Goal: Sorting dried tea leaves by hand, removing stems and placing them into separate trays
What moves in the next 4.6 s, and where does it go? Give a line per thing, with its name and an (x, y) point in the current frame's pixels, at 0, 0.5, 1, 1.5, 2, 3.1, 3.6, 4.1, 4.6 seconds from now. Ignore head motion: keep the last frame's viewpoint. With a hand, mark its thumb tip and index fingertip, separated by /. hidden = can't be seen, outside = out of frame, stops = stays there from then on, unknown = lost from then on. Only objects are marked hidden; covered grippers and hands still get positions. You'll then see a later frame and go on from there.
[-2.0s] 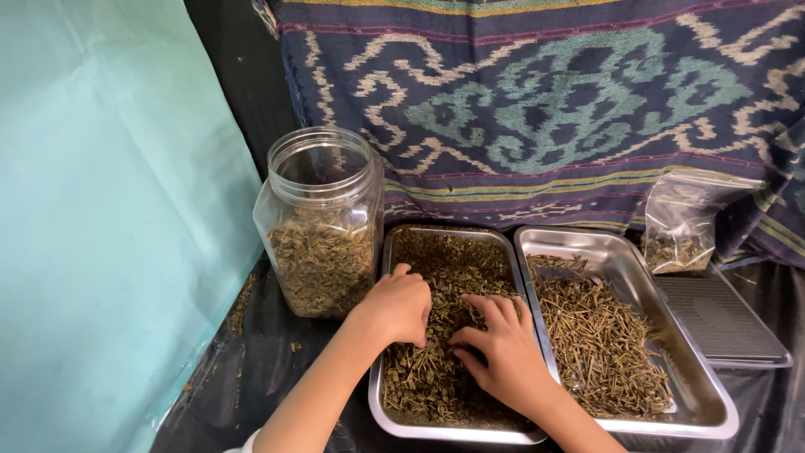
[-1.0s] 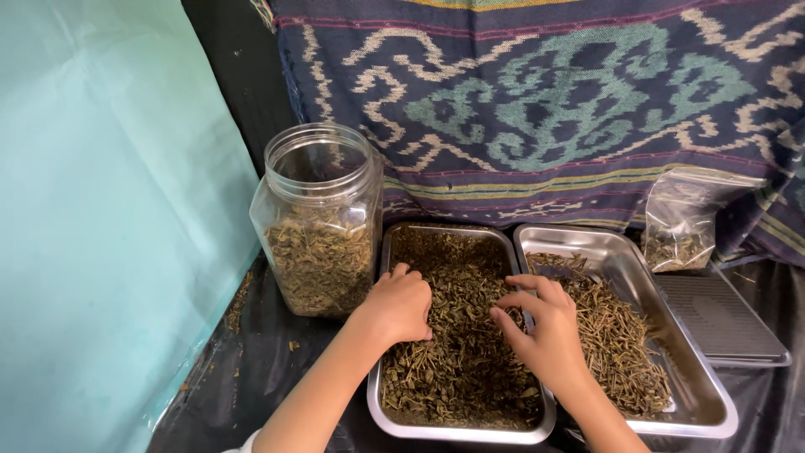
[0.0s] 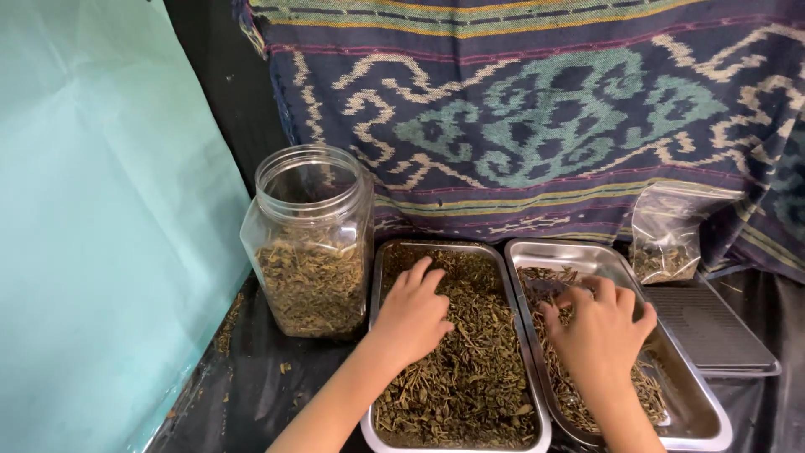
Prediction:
left hand: (453, 333)/(437, 327) (445, 322)/(445, 321) (461, 325)/(458, 318) (469, 323)/(470, 319) (464, 321)/(472, 321) (461, 327)/(463, 325) (461, 343)/(459, 341) (468, 337)/(463, 330) (465, 341)/(466, 331)
right hand: (544, 307)/(563, 303) (471, 333)/(471, 322) (475, 333)/(477, 328) (477, 326)/(477, 319) (470, 330)/(465, 323) (553, 324)/(576, 327) (477, 356)/(477, 336) (479, 343)/(478, 335) (534, 309)/(549, 310)

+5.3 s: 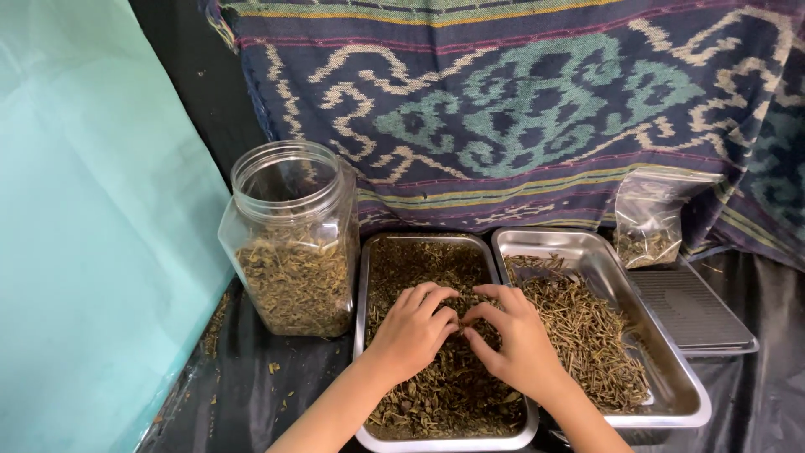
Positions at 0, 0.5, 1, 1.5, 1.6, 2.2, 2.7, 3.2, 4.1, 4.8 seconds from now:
small dried tea stem: (460, 325) (480, 321) hidden hidden hidden hidden hidden hidden hidden hidden
left hand: (453, 327)/(453, 315) (440, 316)/(450, 311) (431, 340)/(441, 328) (442, 345)/(453, 334) (443, 345)/(453, 336) (453, 325)/(453, 319) (454, 319)/(455, 315) (454, 316)/(457, 315) (439, 311)/(437, 311) (443, 316)/(436, 318)
right hand: (467, 332)/(467, 322) (480, 325)/(484, 319) (535, 323)/(544, 305) (517, 315)/(527, 299) (515, 313)/(528, 299) (511, 315)/(525, 299) (469, 329)/(468, 308) (462, 332)/(458, 323) (472, 322)/(470, 318) (541, 317)/(543, 308)

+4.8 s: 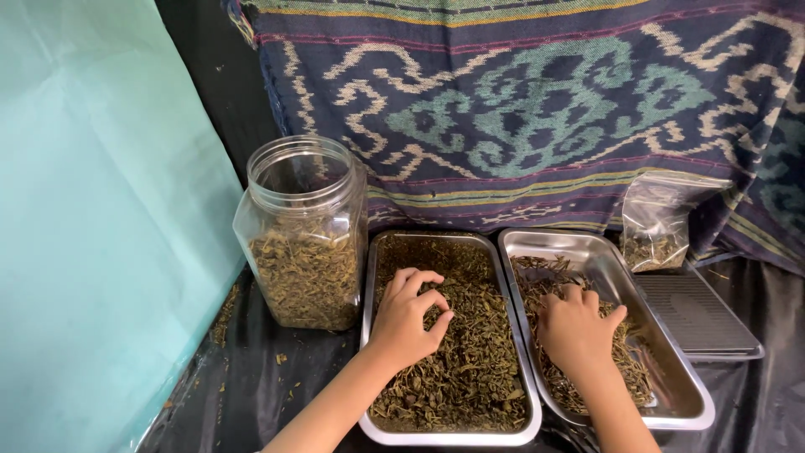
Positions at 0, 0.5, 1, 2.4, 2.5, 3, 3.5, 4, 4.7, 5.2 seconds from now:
left hand: (450, 314)/(442, 315) (447, 311)/(448, 305) (444, 317)/(447, 311) (462, 340)/(460, 328) (462, 337)/(457, 328) (462, 330)/(460, 324) (462, 324)/(461, 323) (467, 333)/(463, 326) (475, 330)/(474, 314) (469, 319)/(471, 302)
right hand: (547, 318)/(548, 309) (504, 323)/(498, 316) (505, 323)/(504, 319) (484, 323)/(495, 292) (485, 324)/(493, 299) (488, 328)/(488, 318) (483, 326)/(480, 319) (482, 324)/(478, 317) (478, 321)/(469, 315) (476, 318)/(462, 315)

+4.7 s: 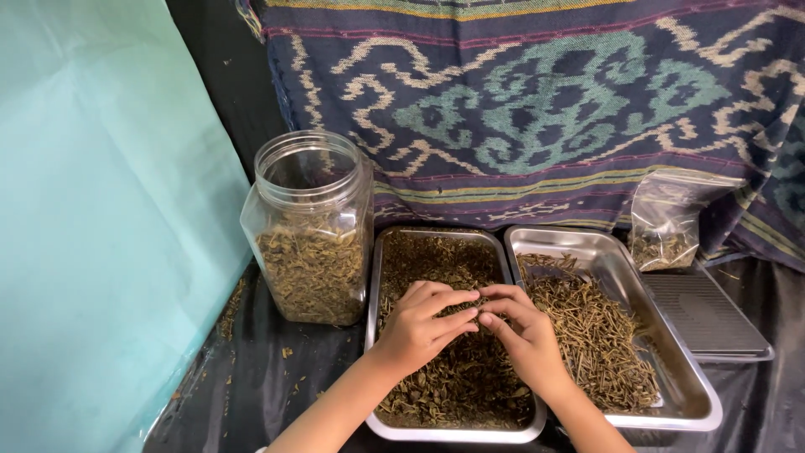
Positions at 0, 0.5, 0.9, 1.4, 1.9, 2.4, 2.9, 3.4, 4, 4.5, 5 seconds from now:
small dried tea leaf: (478, 316) (476, 312) (474, 313) (468, 306) (340, 149) hidden hidden hidden hidden hidden hidden
left hand: (479, 327)/(478, 310) (473, 315)/(476, 299) (469, 320)/(476, 299) (466, 307)/(463, 296) (340, 147)/(329, 149) (324, 165)/(306, 165) (430, 300)/(431, 283) (431, 299)/(440, 285) (443, 301)/(450, 298) (423, 289)/(442, 272) (428, 290)/(422, 281)
right hand: (482, 317)/(473, 311) (480, 314)/(466, 311) (476, 317)/(463, 312) (474, 314)/(465, 308) (460, 306)/(465, 285) (464, 313)/(467, 305) (461, 314)/(470, 320) (459, 321)/(468, 323) (461, 311)/(460, 288) (468, 311)/(470, 304) (471, 300)/(474, 307)

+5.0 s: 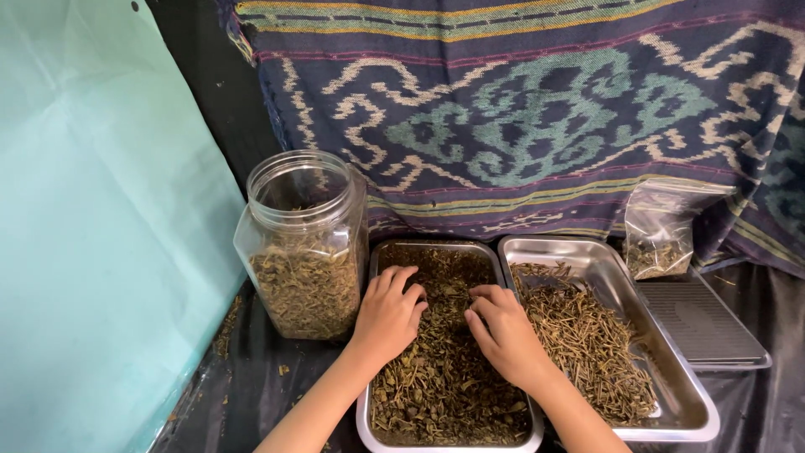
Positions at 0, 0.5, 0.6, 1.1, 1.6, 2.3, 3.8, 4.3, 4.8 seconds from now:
left hand: (424, 304)/(418, 295) (447, 322)/(441, 316) (452, 323)/(446, 316) (450, 325)/(451, 322) (455, 318)/(457, 316) (449, 312)/(457, 309) (444, 323)/(442, 323) (457, 329)/(450, 324) (444, 315)/(448, 308)
right hand: (466, 314)/(469, 321) (462, 320)/(464, 313) (461, 321)/(461, 309) (455, 326)/(453, 317) (453, 326)/(454, 316) (457, 326)/(457, 315) (494, 315)/(498, 313) (472, 326)/(466, 312) (479, 319)/(479, 314)

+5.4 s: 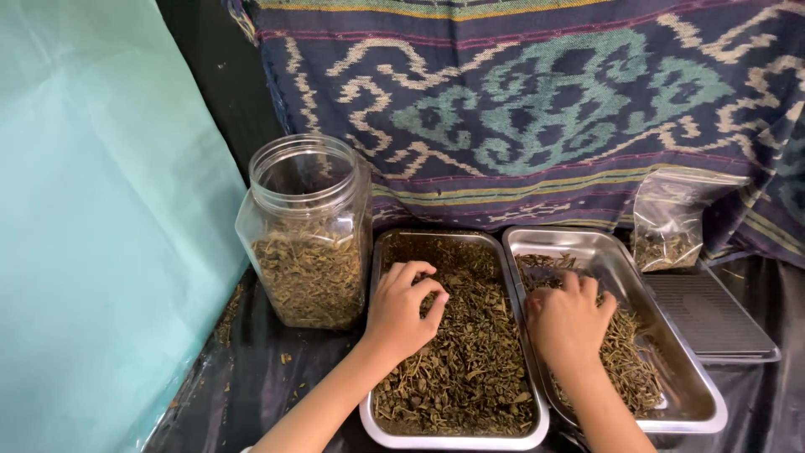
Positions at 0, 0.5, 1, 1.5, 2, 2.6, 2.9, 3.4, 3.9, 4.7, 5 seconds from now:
small dried tea stem: hidden hidden hidden hidden (467, 308) (483, 302) (511, 300) hidden hidden hidden hidden
left hand: (443, 294)/(441, 298) (418, 398)/(401, 344) (406, 342)/(405, 348) (441, 311)/(438, 309) (450, 312)/(457, 302) (442, 305)/(448, 300) (438, 306)/(445, 299) (456, 310)/(458, 300) (461, 308)/(468, 302) (463, 324)/(457, 317) (463, 323)/(457, 317)
right hand: (535, 304)/(538, 306) (502, 309)/(510, 303) (500, 311)/(506, 305) (495, 310)/(501, 296) (476, 318)/(471, 301) (486, 308)/(486, 301) (513, 305)/(518, 305) (504, 303)/(517, 293) (475, 324)/(472, 313) (529, 305)/(542, 278) (473, 331)/(473, 314)

